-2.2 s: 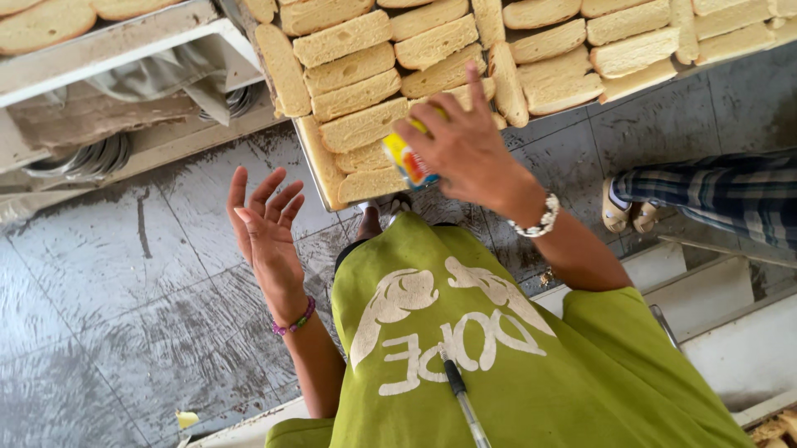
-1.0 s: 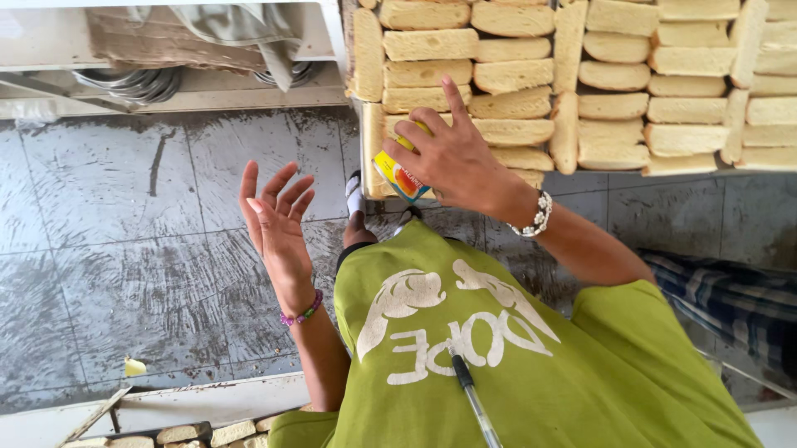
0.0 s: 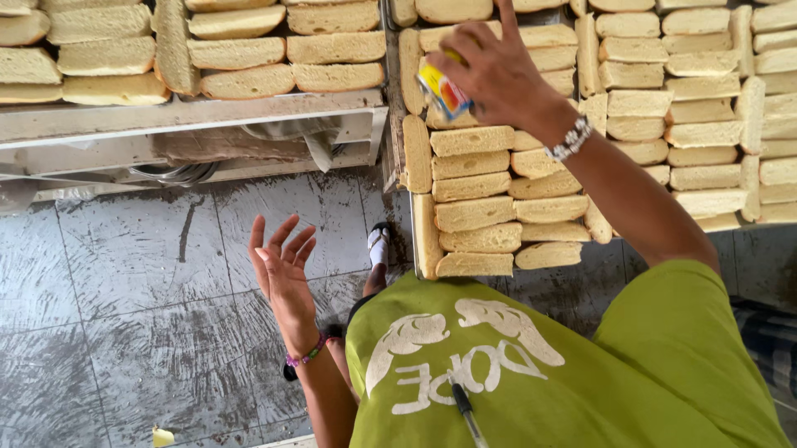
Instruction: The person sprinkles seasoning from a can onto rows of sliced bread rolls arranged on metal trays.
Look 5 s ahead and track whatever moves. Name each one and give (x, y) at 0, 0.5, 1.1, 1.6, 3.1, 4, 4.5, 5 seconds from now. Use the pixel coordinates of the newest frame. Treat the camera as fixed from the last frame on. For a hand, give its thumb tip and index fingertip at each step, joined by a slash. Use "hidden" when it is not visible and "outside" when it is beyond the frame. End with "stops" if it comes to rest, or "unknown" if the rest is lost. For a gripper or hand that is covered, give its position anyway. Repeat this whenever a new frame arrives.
blue and yellow tin can: (446, 85) (517, 186) (574, 128) (515, 123) (523, 89) (547, 103) (414, 96) (553, 73)
left hand: (260, 254)/(260, 220) (293, 253)/(291, 222) (308, 227)/(313, 197) (241, 220)/(250, 186) (230, 217)/(239, 182) (216, 196)/(225, 153) (198, 191)/(212, 150) (204, 185)/(217, 147)
right hand: (468, 99)/(435, 60) (494, 229)/(490, 158) (533, 169)/(586, 89) (529, 147)/(524, 90) (534, 124)/(520, 61) (558, 133)/(546, 72) (437, 117)/(410, 56) (558, 108)/(556, 43)

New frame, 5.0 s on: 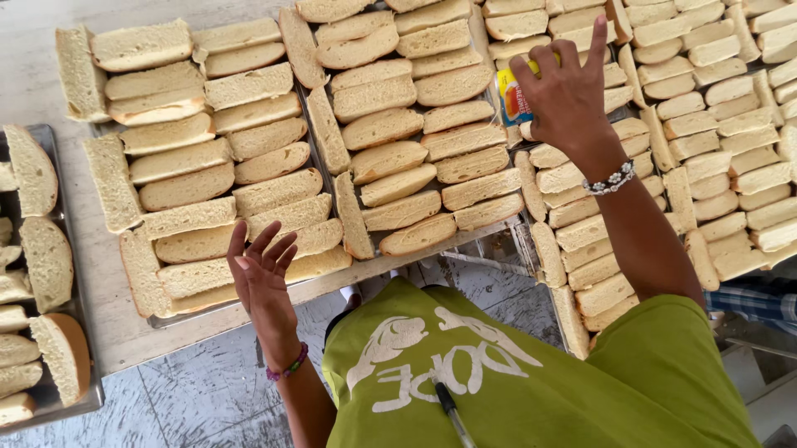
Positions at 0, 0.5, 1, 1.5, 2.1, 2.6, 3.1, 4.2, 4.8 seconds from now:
blue and yellow tin can: (519, 91) (421, 75) (508, 42) (447, 23) outside outside outside outside outside
left hand: (238, 260)/(240, 224) (227, 258)/(228, 222) (234, 249)/(234, 215) (232, 251)/(229, 215) (224, 257)/(218, 222) (217, 263)/(211, 229) (216, 272)/(212, 237) (189, 305)/(184, 268) (192, 300)/(186, 264)
right hand: (532, 118)/(515, 66) (443, 95)/(416, 40) (526, 64)/(506, 6) (467, 52)/outside (502, 13)/outside (485, 6)/outside outside outside outside

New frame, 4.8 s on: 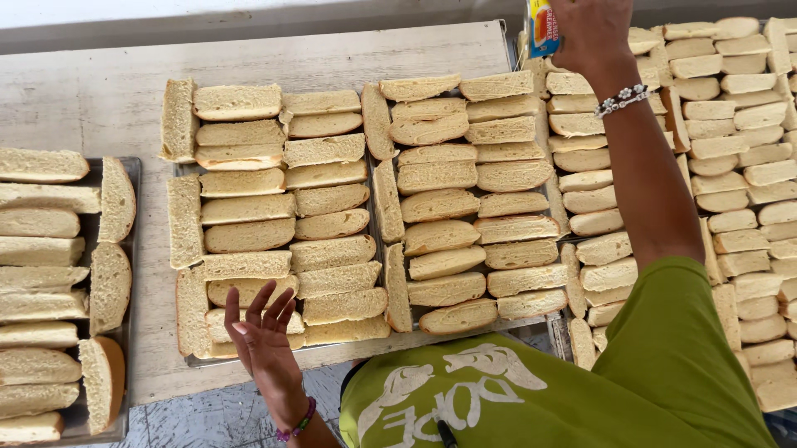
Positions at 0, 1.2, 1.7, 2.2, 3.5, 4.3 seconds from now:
blue and yellow tin can: (544, 25) (435, 174) (398, 219) (300, 242) (414, 185) (363, 179)
left hand: (235, 326)/(232, 291) (241, 334)/(241, 295) (221, 378)/(222, 338) (134, 423)/(140, 376) (186, 345)/(194, 304) (172, 341)/(179, 300)
right hand: (559, 47)/(560, 13) (456, 184)/(420, 158) (423, 234)/(383, 202) (332, 252)/(281, 220) (437, 207)/(408, 159) (392, 196)/(359, 151)

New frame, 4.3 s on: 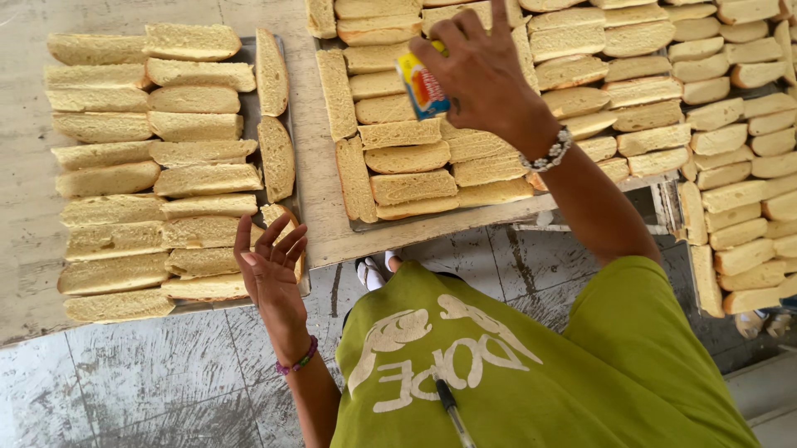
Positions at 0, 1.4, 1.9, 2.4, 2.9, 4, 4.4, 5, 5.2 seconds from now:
blue and yellow tin can: (426, 82) (495, 33) (414, 29) (476, 11) (427, 10) outside outside outside outside
left hand: (245, 255)/(244, 217) (225, 257)/(224, 219) (217, 267)/(212, 228) (221, 259)/(217, 221) (217, 272)/(215, 232) (225, 281)/(220, 243) (218, 290)/(215, 251) (212, 304)/(208, 265) (212, 305)/(210, 263)
right hand: (457, 103)/(422, 45) (513, 52)/outside (440, 56)/outside (497, 47)/outside (457, 41)/outside (476, 5)/outside outside outside outside

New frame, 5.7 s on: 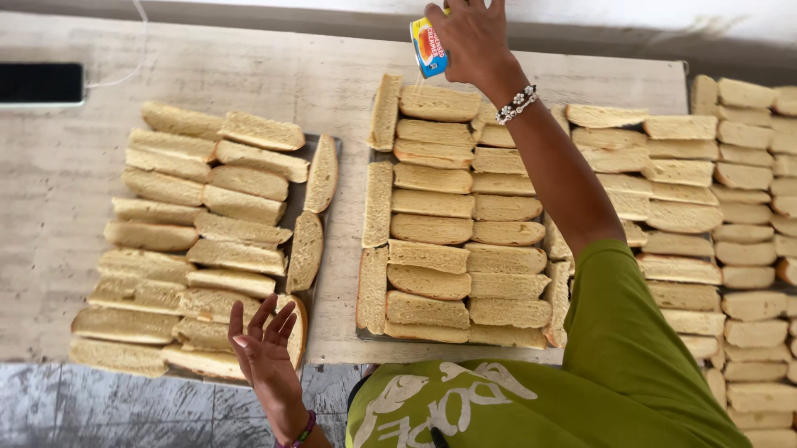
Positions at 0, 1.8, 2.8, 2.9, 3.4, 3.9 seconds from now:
blue and yellow tin can: (431, 45) outside outside outside outside outside
left hand: (236, 338)/(237, 303) (344, 335)/(348, 297) outside outside outside outside
right hand: (455, 61)/(437, 16) outside outside outside outside outside

